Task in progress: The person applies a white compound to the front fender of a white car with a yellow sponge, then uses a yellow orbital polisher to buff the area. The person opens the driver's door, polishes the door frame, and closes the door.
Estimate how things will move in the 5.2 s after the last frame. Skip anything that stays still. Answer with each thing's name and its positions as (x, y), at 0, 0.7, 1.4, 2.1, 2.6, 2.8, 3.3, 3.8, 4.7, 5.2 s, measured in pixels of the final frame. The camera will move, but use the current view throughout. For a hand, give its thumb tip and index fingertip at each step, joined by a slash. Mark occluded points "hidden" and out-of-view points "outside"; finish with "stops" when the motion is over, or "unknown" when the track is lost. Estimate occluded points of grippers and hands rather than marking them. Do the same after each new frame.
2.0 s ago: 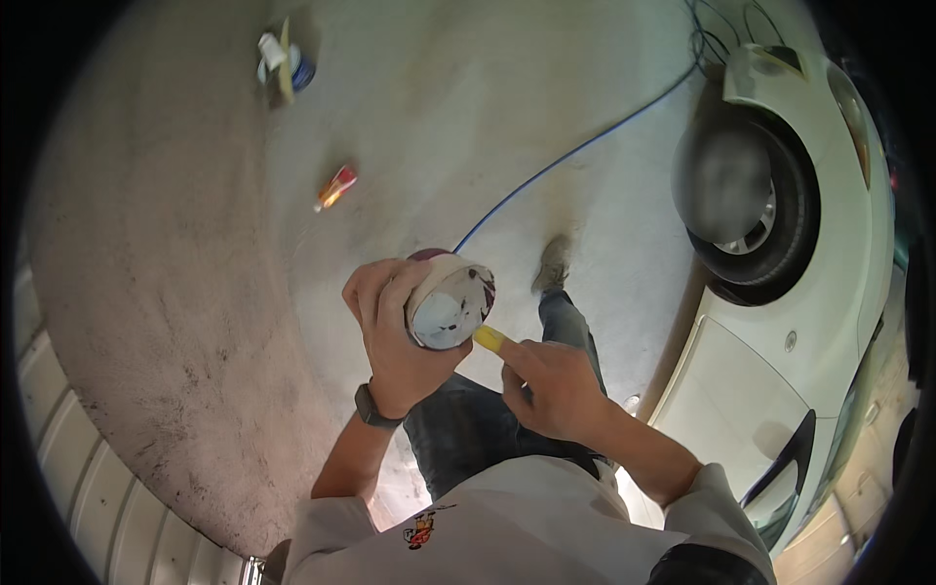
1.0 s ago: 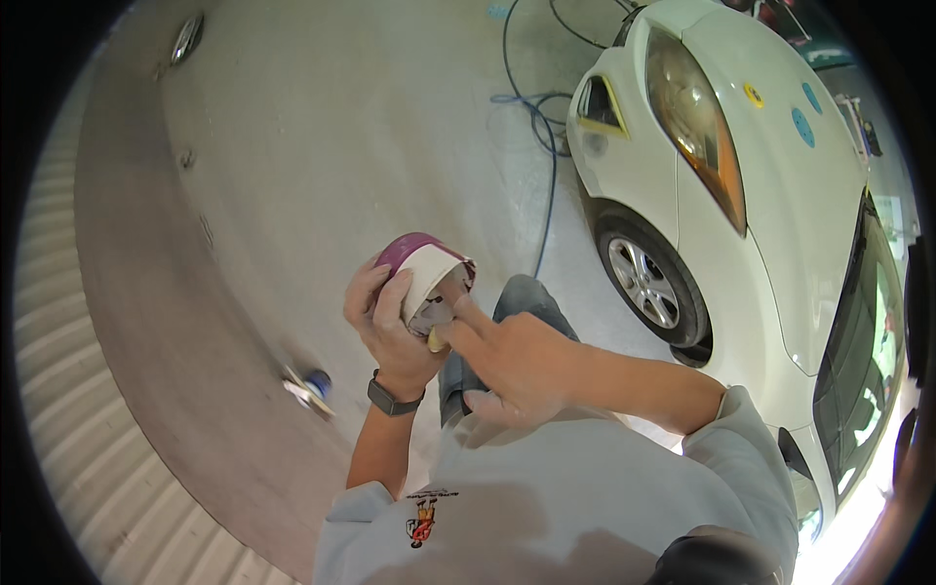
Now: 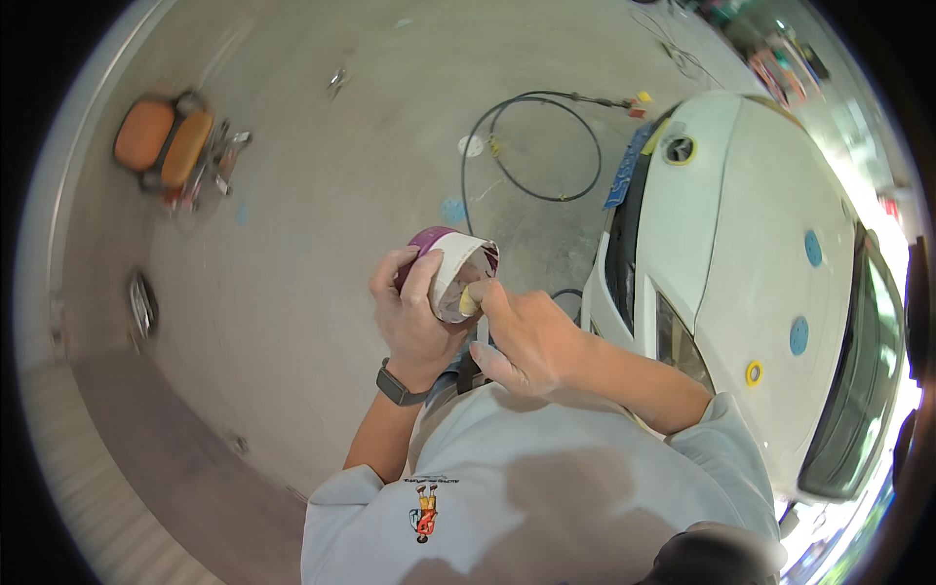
purple and white cup of polishing compound: (452, 272) outside outside outside (774, 40) (788, 61) (812, 96) (837, 130) (849, 164) (848, 165)
left hand: (482, 289)/(433, 254) outside outside outside (768, 41)/(780, 39) (782, 61)/(793, 60) (808, 97)/(816, 96) (832, 127)/(841, 132) (845, 159)/(855, 169) (844, 160)/(853, 170)
right hand: (483, 354)/(484, 309) outside outside outside (797, 72)/(801, 78) (813, 114)/(815, 118) (841, 182)/(846, 192) (832, 187)/(838, 199) (843, 186)/(849, 196) (853, 194)/(858, 202)

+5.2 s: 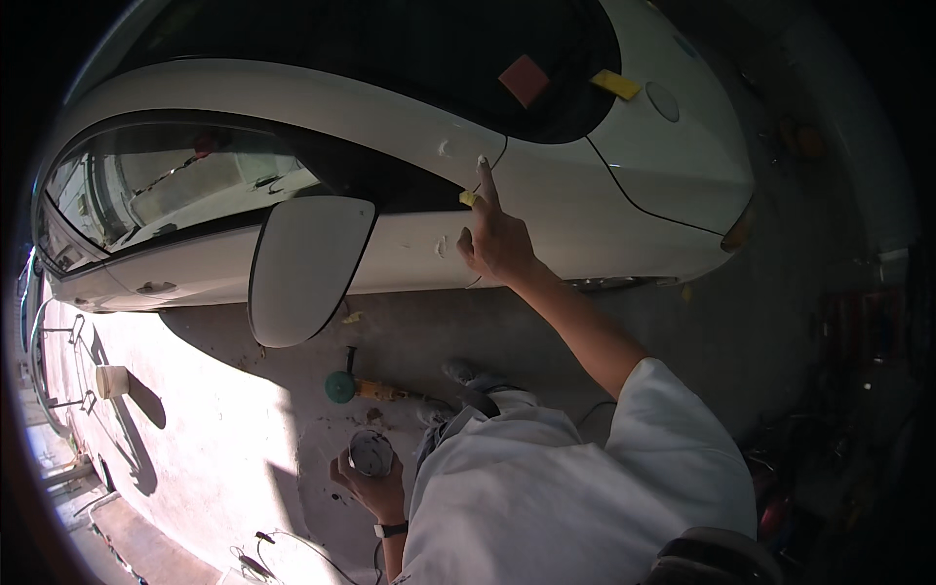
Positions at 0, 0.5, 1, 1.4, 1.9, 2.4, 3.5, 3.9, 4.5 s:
purple and white cup of polishing compound: (370, 453) (371, 450) (371, 436) (393, 400) (390, 417) (396, 457) (372, 445) (319, 475) (353, 480)
left hand: (390, 459)/(345, 448) (388, 455)/(343, 446) (391, 441)/(343, 427) (410, 406)/(362, 393) (406, 418)/(362, 411) (413, 464)/(366, 450) (389, 452)/(342, 433) (332, 486)/(294, 467) (364, 500)/(324, 482)
right hand: (468, 232)/(468, 193) (410, 164)/(392, 124) (465, 271)/(457, 224) (439, 432)/(402, 401) (433, 437)/(411, 392) (497, 304)/(495, 288) (412, 291)/(409, 275) (424, 317)/(426, 298) (383, 540)/(358, 532)

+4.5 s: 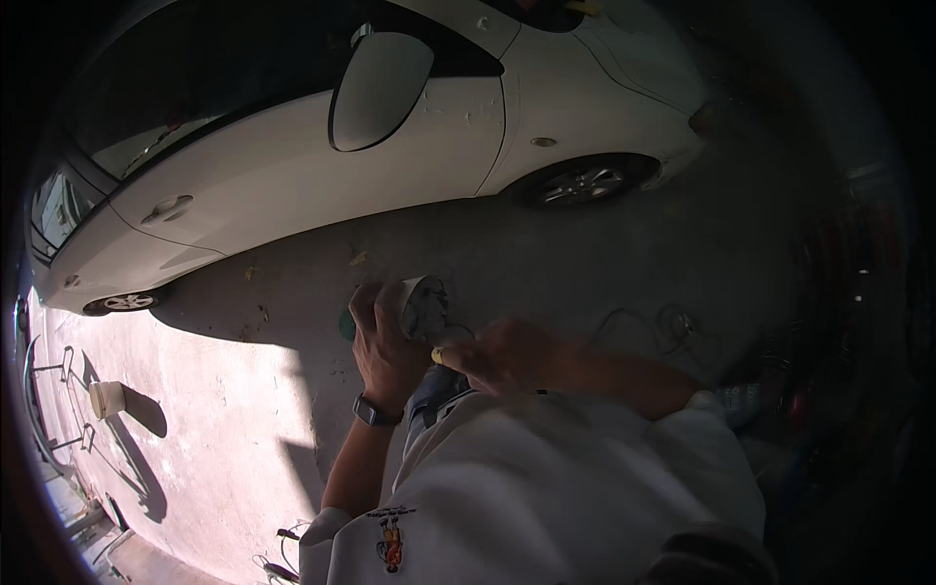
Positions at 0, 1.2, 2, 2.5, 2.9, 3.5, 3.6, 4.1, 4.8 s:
purple and white cup of polishing compound: (418, 307) (571, 386) (507, 424) (476, 485) (445, 486) (448, 458) (448, 458) hidden hidden
yellow electric polisher with green foam pad: (350, 325) (350, 325) (350, 325) (350, 325) (350, 325) (385, 356) (397, 368) (446, 416) (496, 373)
left hand: (434, 323)/(396, 282) (573, 410)/(598, 373) (442, 424)/(444, 377) (326, 373)/(335, 361) (344, 289)/(364, 289) (347, 355)/(348, 346) (361, 374)/(360, 365) (394, 423)/(390, 414) (454, 407)/(449, 395)
right hand: (463, 372)/(437, 351) (586, 448)/(599, 422) (490, 433)/(539, 413) (469, 486)/(496, 480) (438, 483)/(462, 487) (436, 461)/(453, 459) (423, 442)/(441, 435) (464, 458)/(490, 441) (519, 399)/(534, 375)

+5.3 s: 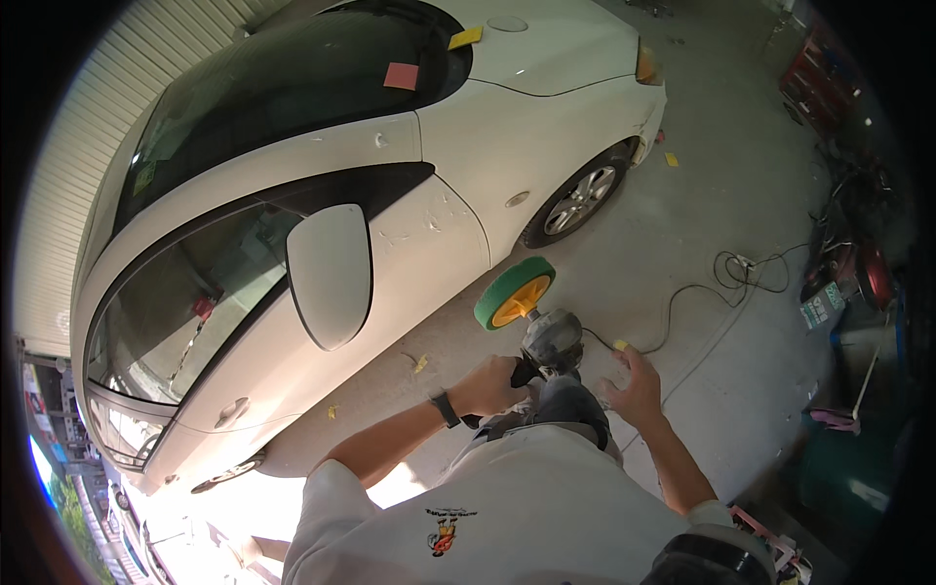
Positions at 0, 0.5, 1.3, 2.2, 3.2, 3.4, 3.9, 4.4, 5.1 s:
yellow electric polisher with green foam pad: (547, 339) (477, 233) (592, 79) (471, 218) (334, 204) (379, 218) (273, 212) (428, 178) (410, 151)
white car side mirror: (329, 273) (329, 273) (375, 300) (309, 219) stops
left hand: (526, 394)/(514, 387) (477, 265)/(473, 263) (351, 341)/(337, 355) (376, 242)/(367, 219) (250, 269)/(244, 275) (307, 255)/(294, 259) (164, 358)/(169, 347) (313, 155)/(316, 183) (263, 198)/(255, 205)
right hand: (601, 382)/(616, 347) (513, 310)/(506, 276) (548, 194)/(552, 175) (514, 300)/(519, 294) (429, 286)/(435, 269) (470, 282)/(477, 263) (424, 267)/(423, 241) (540, 263)/(544, 257) (529, 257)/(534, 252)

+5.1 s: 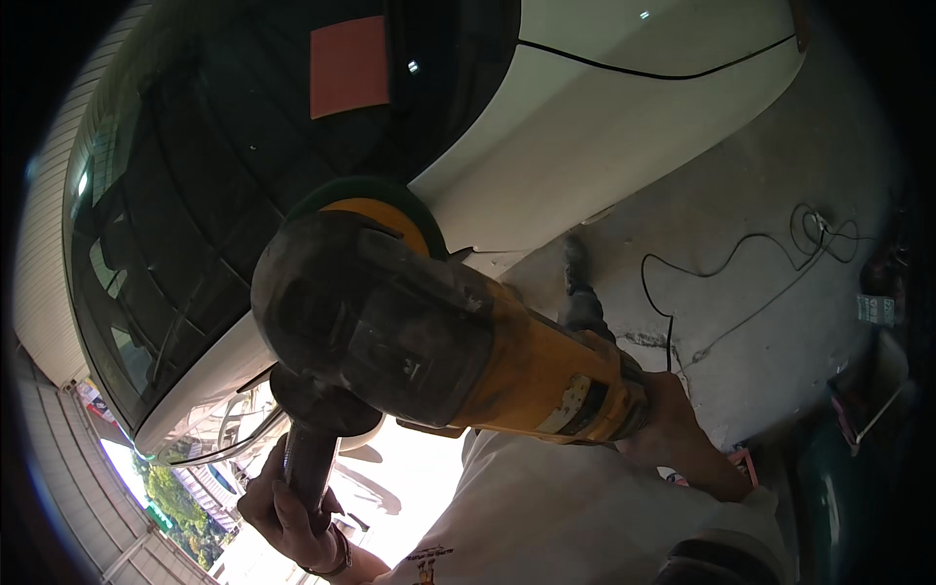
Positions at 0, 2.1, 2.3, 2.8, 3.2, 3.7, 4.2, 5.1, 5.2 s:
yellow electric polisher with green foam pad: (424, 329) (348, 377) (479, 310) (431, 346) (416, 363) (421, 366) (369, 382) (565, 252) (574, 255)
left hand: (283, 491)/(267, 459) (282, 500)/(256, 487) (358, 473)/(347, 426) (357, 485)/(338, 442) (357, 497)/(330, 453) (365, 491)/(337, 447) (315, 493)/(308, 459) (478, 427)/(430, 385) (485, 424)/(434, 387)
right hand: (595, 431)/(605, 405) (518, 418)/(519, 399) (548, 372)/(548, 361) (501, 369)/(502, 341) (484, 371)/(486, 342) (484, 367)/(485, 334) (508, 368)/(516, 336) (637, 291)/(641, 265) (657, 283)/(660, 258)

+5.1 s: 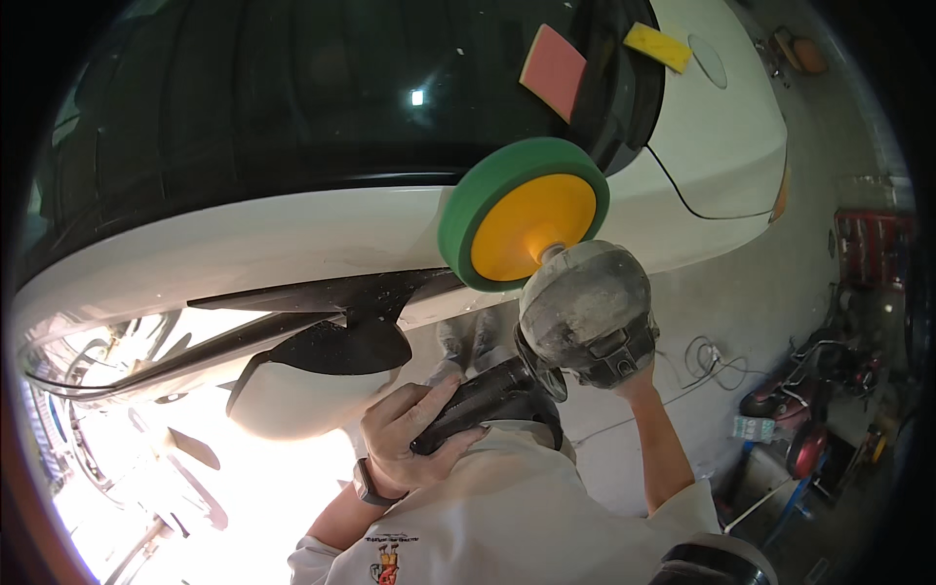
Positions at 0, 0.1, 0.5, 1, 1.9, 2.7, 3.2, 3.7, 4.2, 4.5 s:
yellow electric polisher with green foam pad: (578, 300) (589, 303) (661, 269) (643, 201) (686, 239) (653, 217) (663, 235) (576, 182) (658, 241) (589, 193)
left hand: (476, 436)/(449, 379) (480, 435)/(453, 381) (565, 421)/(528, 367) (611, 340)/(561, 313) (669, 326)/(631, 294) (649, 327)/(612, 298) (659, 329)/(624, 300) (604, 331)/(542, 300) (656, 336)/(618, 301) (616, 333)/(556, 295)
right hand: (596, 355)/(606, 334) (615, 351)/(625, 331) (745, 312)/(755, 281) (821, 219)/(825, 175) (826, 219)/(834, 175) (838, 219)/(850, 171) (847, 222)/(847, 170) unknown

